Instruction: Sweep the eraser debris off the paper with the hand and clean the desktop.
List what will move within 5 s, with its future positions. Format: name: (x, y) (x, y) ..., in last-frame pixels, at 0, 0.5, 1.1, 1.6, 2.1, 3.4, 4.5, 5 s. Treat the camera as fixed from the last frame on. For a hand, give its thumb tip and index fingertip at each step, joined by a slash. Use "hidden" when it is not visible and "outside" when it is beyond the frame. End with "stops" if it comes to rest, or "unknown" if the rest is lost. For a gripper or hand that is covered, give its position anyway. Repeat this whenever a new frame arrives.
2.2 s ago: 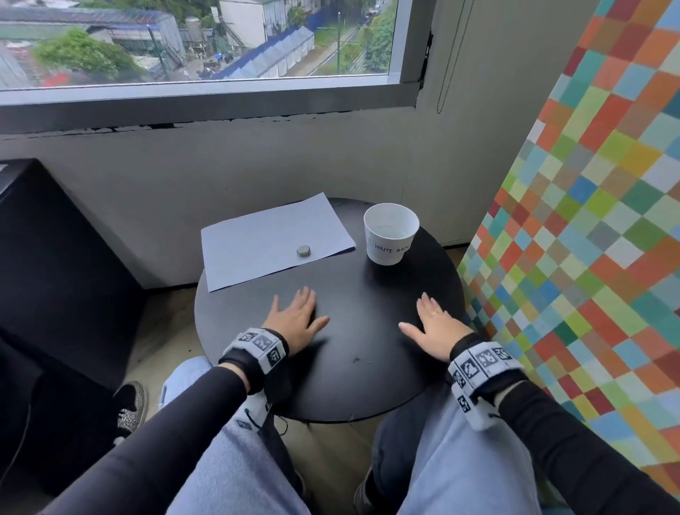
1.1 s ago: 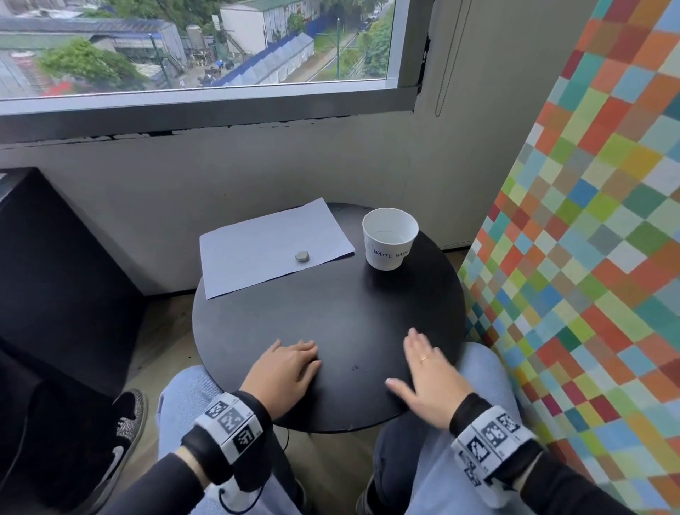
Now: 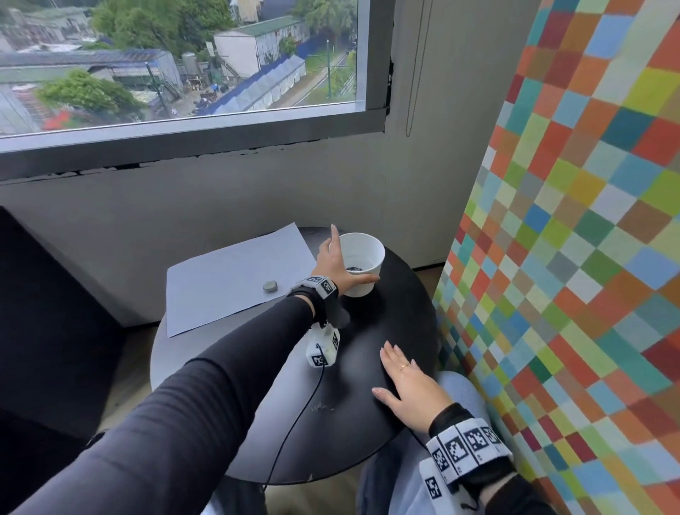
white paper cup: (360, 264) (341, 266) (307, 427) outside outside outside outside outside
left hand: (378, 277)/(330, 227) (359, 274)/(314, 224) (331, 455)/(275, 345) outside/(317, 463) outside/(304, 483) outside/(270, 436) stops
right hand: (374, 385)/(383, 344) (379, 386)/(383, 346) (398, 380)/(381, 347) (398, 376)/(381, 349) (328, 424)/(327, 382) (333, 436)/(318, 395) (328, 446)/(314, 400) (336, 446)/(315, 413)

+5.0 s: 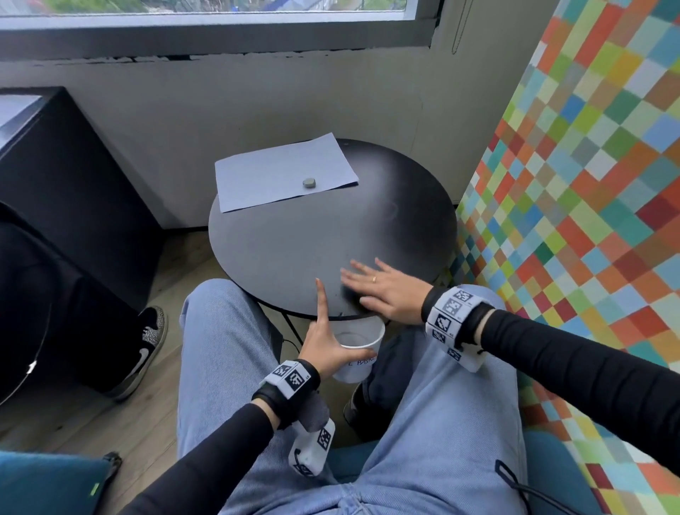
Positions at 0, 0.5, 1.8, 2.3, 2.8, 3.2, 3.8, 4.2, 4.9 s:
right hand: (364, 295)/(348, 273) (373, 306)/(356, 279) (370, 308)/(355, 280) (372, 296)/(364, 265) (374, 310)/(367, 277) (373, 312)/(369, 278) (375, 307)/(369, 276) (381, 251)/(382, 220) (355, 240)/(351, 214)

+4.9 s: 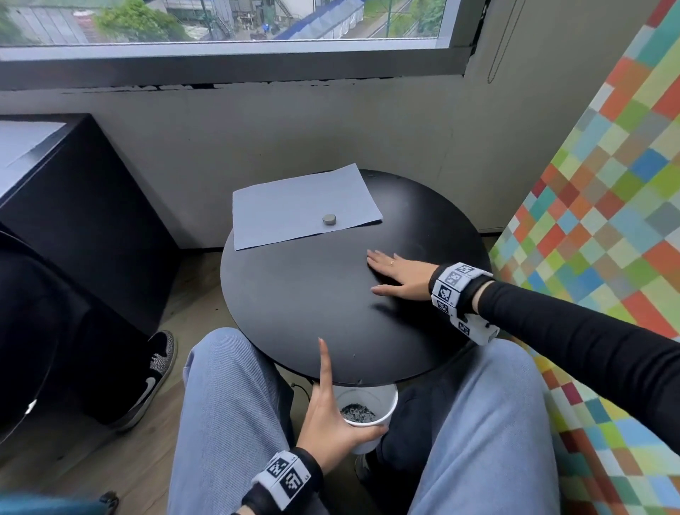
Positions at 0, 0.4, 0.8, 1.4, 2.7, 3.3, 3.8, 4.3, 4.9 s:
right hand: (377, 290)/(373, 258) (373, 269)/(375, 237) (377, 337)/(359, 297) (383, 283)/(378, 249) (383, 308)/(386, 268) (383, 376)/(369, 323) (384, 377)/(372, 325) (388, 388)/(379, 330) (378, 392)/(365, 341)

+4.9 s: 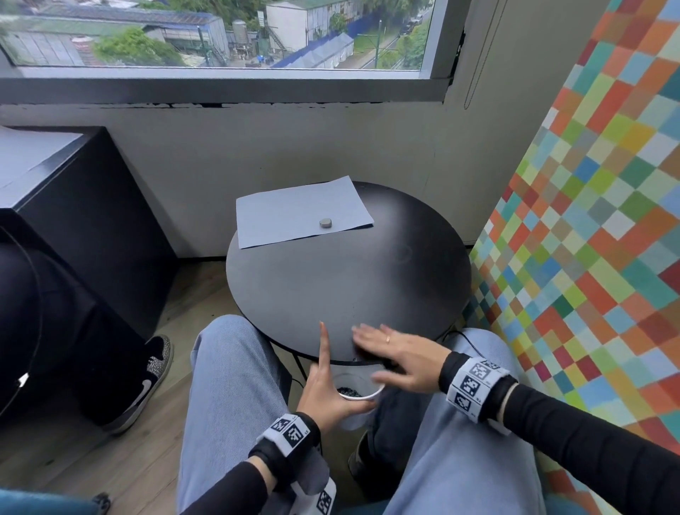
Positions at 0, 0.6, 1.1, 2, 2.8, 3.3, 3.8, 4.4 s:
white paper cup: (356, 393) (355, 391) (355, 393) (348, 388) (333, 382) (335, 382) (337, 385) (340, 384)
left hand: (381, 400)/(318, 322) (378, 399)/(318, 322) (378, 399)/(316, 322) (373, 393)/(307, 320) (362, 381)/(286, 319) (362, 383)/(290, 317) (365, 387)/(293, 318) (368, 390)/(298, 319)
right hand: (371, 364)/(360, 324) (369, 375)/(353, 341) (367, 372)/(353, 333) (362, 331)/(363, 293) (351, 320)/(355, 285) (338, 347)/(333, 308) (356, 268)/(361, 243) (370, 339)/(359, 305)

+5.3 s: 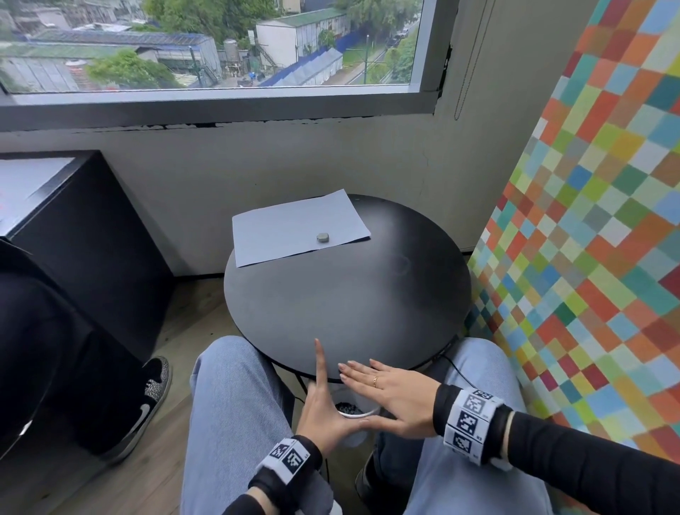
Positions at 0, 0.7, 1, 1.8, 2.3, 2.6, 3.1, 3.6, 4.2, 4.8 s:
white paper cup: (353, 409) (351, 410) (351, 411) (350, 411) (333, 407) (329, 404) (331, 403) (340, 416) (350, 431) (362, 437)
left hand: (382, 415)/(311, 340) (380, 414)/(311, 341) (382, 416)/(311, 342) (379, 418)/(308, 342) (362, 408)/(282, 344) (360, 404)/(279, 342) (362, 405)/(282, 341) (371, 415)/(294, 342) (377, 429)/(306, 344) (384, 446)/(315, 336)
right hand: (357, 422)/(341, 372) (362, 405)/(343, 364) (364, 407)/(344, 370) (377, 328)/(388, 296) (353, 345)/(341, 318) (333, 382)/(314, 367) (351, 361)/(341, 345) (354, 403)/(344, 376) (365, 415)/(354, 389) (365, 376)/(364, 367)

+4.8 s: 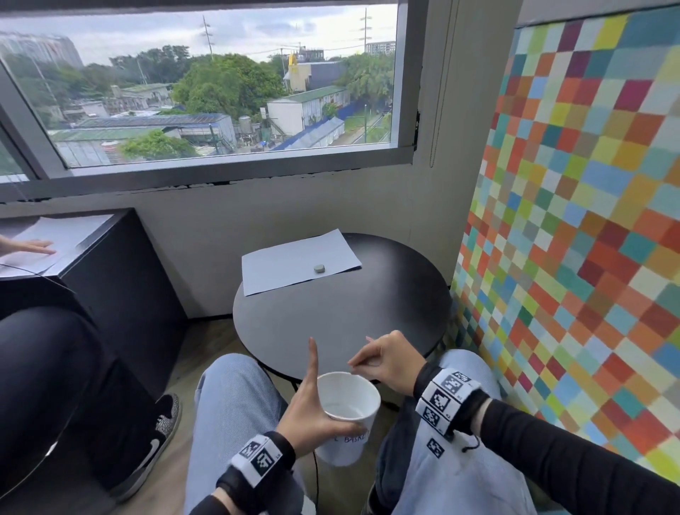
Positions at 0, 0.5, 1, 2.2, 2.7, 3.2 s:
white paper cup: (344, 416) (358, 330) (374, 298) (384, 263) stops
white sheet of paper: (300, 261) (300, 261) (300, 261) (299, 259) (296, 283) (315, 294)
small grey eraser: (319, 269) (319, 269) (319, 269) (319, 269) (333, 275) (344, 273)
left hand: (366, 428)/(306, 336) (380, 339)/(327, 260) (391, 310)/(346, 249) (308, 291)/(289, 286) (328, 308)/(317, 296) (332, 318)/(319, 315)
right hand: (350, 371)/(349, 365) (368, 314)/(360, 300) (393, 289)/(395, 285) (379, 272)/(376, 267) (380, 269)/(383, 260) (375, 288)/(367, 261)

